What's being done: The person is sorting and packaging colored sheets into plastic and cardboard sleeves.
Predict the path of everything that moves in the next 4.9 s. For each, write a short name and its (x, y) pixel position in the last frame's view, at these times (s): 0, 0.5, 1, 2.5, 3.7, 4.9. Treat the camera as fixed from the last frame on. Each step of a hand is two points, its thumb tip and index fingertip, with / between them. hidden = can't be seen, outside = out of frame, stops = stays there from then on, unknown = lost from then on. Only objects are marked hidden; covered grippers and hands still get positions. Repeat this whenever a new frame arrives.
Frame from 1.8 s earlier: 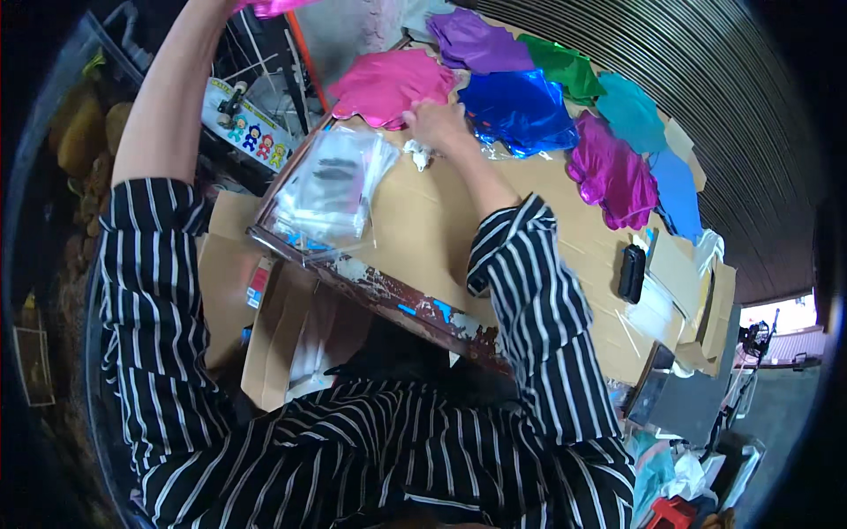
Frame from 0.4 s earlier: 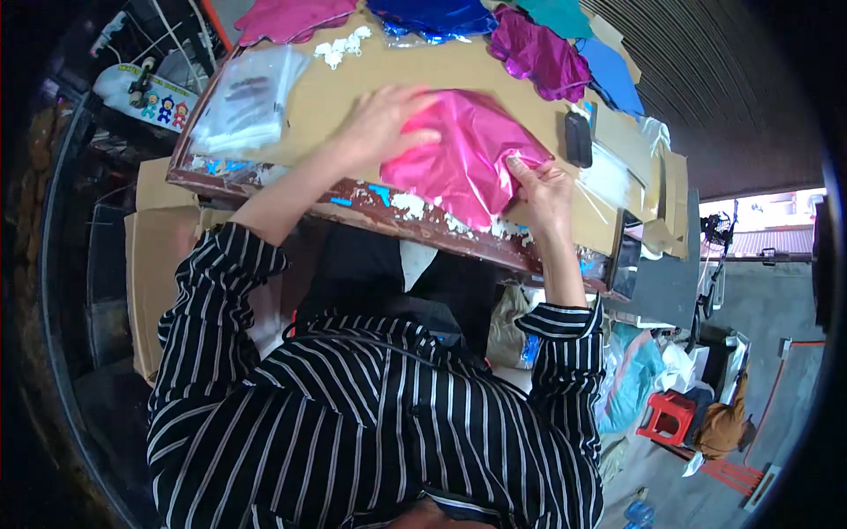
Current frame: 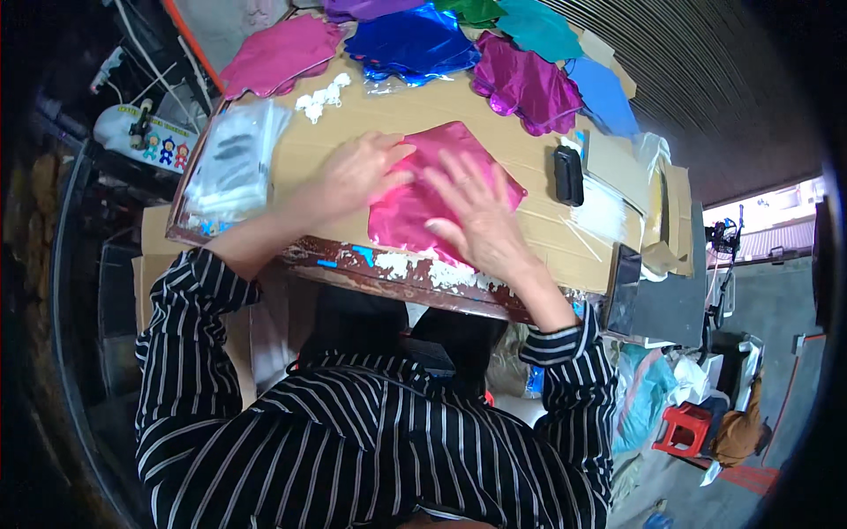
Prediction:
dark blue foil balloon sheet: hidden hidden (420, 46) outside (478, 185) (409, 184)
left hand: (405, 168)/(407, 139) (409, 77)/(412, 68) (412, 57)/(391, 57) outside (361, 180)/(355, 167) (346, 129)/(346, 123)
right hand: (430, 226)/(435, 170) (424, 236)/(419, 186) (432, 200)/(432, 152) (482, 10)/(417, 25) (513, 196)/(515, 190) (409, 246)/(422, 192)

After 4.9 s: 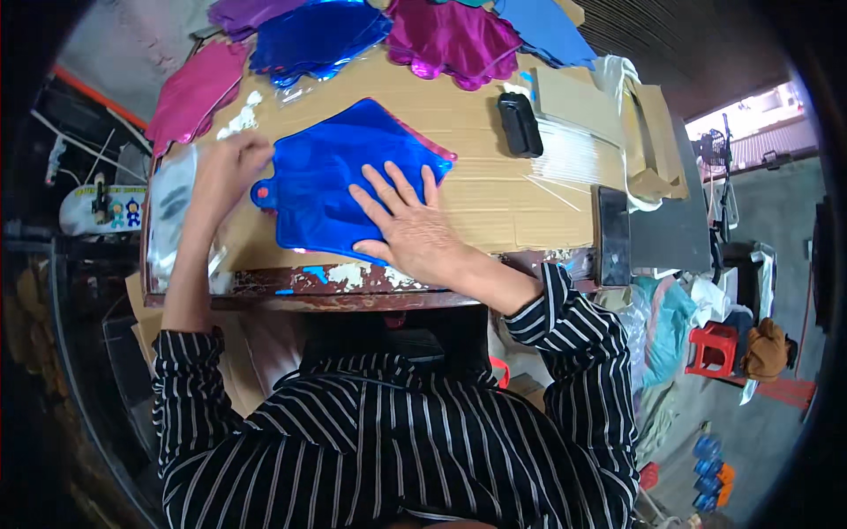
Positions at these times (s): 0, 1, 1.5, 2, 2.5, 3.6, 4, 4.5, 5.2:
dark blue foil balloon sheet: (351, 179) (365, 200) (365, 200) (365, 200) (365, 200) (365, 200) (365, 200) (365, 200) (329, 198)
magenta foil balloon sheet: hidden (454, 40) (454, 44) (451, 37) (456, 35) (433, 139) (414, 151) (422, 148) (381, 156)
left hand: (266, 150)/(265, 143) (442, 55)/(429, 51) (453, 60)/(443, 54) (450, 53)/(447, 52) (448, 16)/(439, 14) (339, 166)/(367, 160) (270, 212)/(264, 191) (294, 203)/(290, 197) (275, 173)/(269, 167)
right hand: (359, 248)/(357, 188) (472, 125)/(486, 78) (480, 67)/(488, 38) (473, 66)/(465, 48) (463, 56)/(460, 50) (500, 103)/(478, 104) (460, 161)/(470, 164) (469, 172)/(489, 177) (428, 174)/(447, 174)

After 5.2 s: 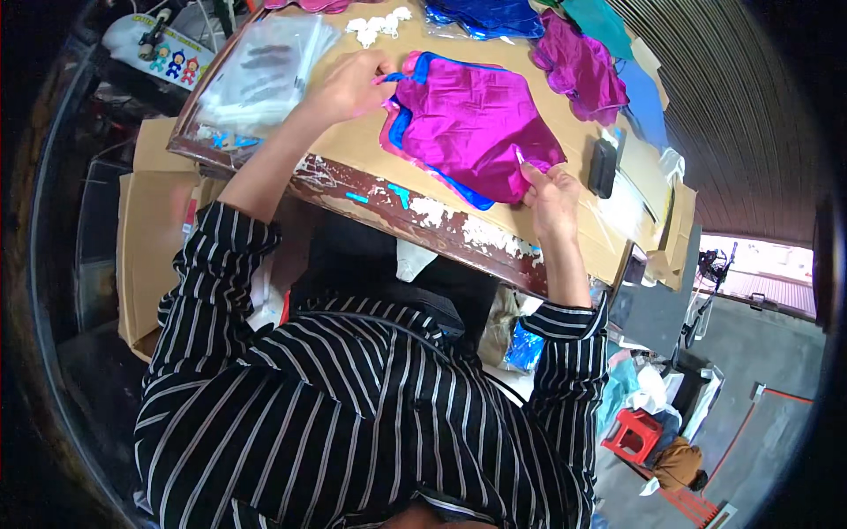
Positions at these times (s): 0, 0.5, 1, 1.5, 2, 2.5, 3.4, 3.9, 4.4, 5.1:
dark blue foil balloon sheet: (421, 139) (395, 127) stops
magenta foil balloon sheet: (476, 130) (482, 130) (472, 155) stops
light blue foil balloon sheet: hidden hidden hidden hidden (642, 108) (642, 106) (639, 133) (515, 128) (498, 137) (483, 150)
left hand: (388, 88)/(383, 80) (424, 129)/(427, 103) (623, 109)/(624, 104) (633, 129)/(634, 125) (641, 121)/(637, 113) (646, 102)/(639, 97) (589, 119)/(610, 133) (381, 126)/(388, 108) (409, 177)/(416, 159) outside
right hand: (524, 166)/(540, 174) (552, 183)/(564, 189) (606, 242)/(628, 200) (660, 249)/(671, 227) (661, 214)/(667, 198) (630, 125)/(631, 111) (728, 182)/(688, 167) (557, 166)/(555, 159) (550, 169)/(549, 166) (549, 136)/(553, 107)

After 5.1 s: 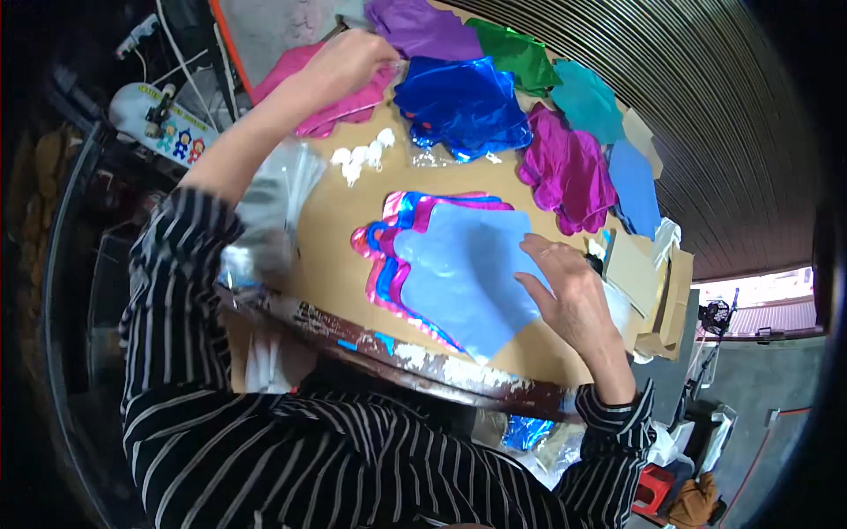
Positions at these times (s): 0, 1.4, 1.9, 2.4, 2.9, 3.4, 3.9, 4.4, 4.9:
purple foil balloon sheet: hidden (421, 32) (419, 30) (430, 58) (450, 111) (483, 226) (518, 292) (486, 278) (480, 286)
left hand: (383, 58)/(394, 56) (404, 41)/(392, 43) (401, 39)/(394, 40) outside unknown
right hand: (525, 279)/(529, 248) (544, 226)/(541, 204) (435, 70)/(434, 46) (401, 67)/(411, 51) (480, 18)/(433, 36) (595, 257)/(523, 249) (582, 319)/(555, 298) (540, 300)/(544, 295) (556, 330)/(569, 318)

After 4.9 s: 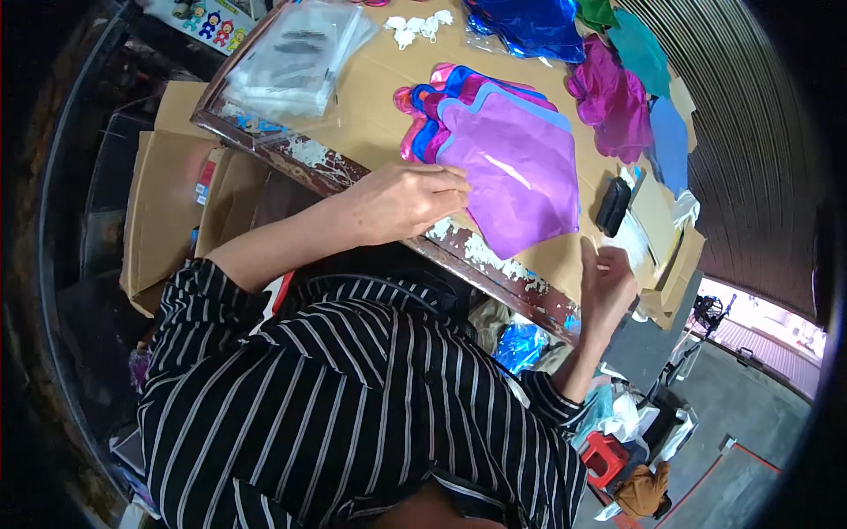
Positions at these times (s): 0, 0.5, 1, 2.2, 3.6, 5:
green foil balloon sheet: hidden hidden outside outside (494, 163) (486, 180)
left hand: (445, 215)/(459, 204) (573, 30)/(568, 26) (575, 19)/(574, 13) unknown
right hand: (575, 238)/(588, 231) (528, 228)/(543, 185) (593, 198)/(600, 171) (566, 9)/(563, 8) (490, 237)/(510, 198) (575, 214)/(599, 175)

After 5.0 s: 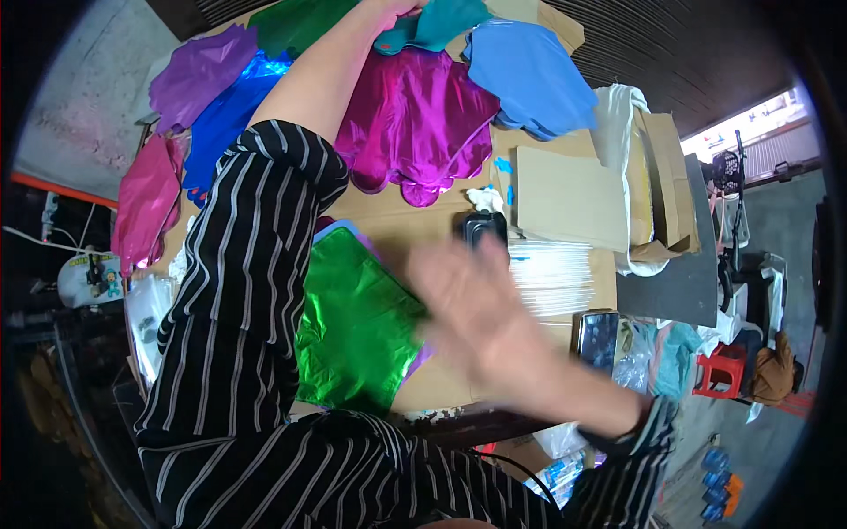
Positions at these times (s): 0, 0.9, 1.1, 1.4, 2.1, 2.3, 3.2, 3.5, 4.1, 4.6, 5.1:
green foil balloon sheet: (351, 324) (351, 324) (351, 324) (351, 324) (351, 324) (351, 324) (291, 264) (272, 254) (261, 249) (248, 249) (251, 252)
teal foil balloon sheet: (437, 20) (358, 153) (331, 213) (293, 318) (316, 331) (343, 305) (338, 330) (318, 321) (309, 314) (303, 313) (308, 308)
right hand: (427, 333)/(422, 265) (427, 62)/(433, 53) (434, 19)/(424, 37) (504, 195)/(434, 226) (438, 340)/(409, 309) (454, 343)/(414, 314) (453, 332)/(425, 275) (429, 320)/(407, 278) (418, 300)/(400, 249) (414, 303)/(393, 254) (413, 295)/(392, 252)

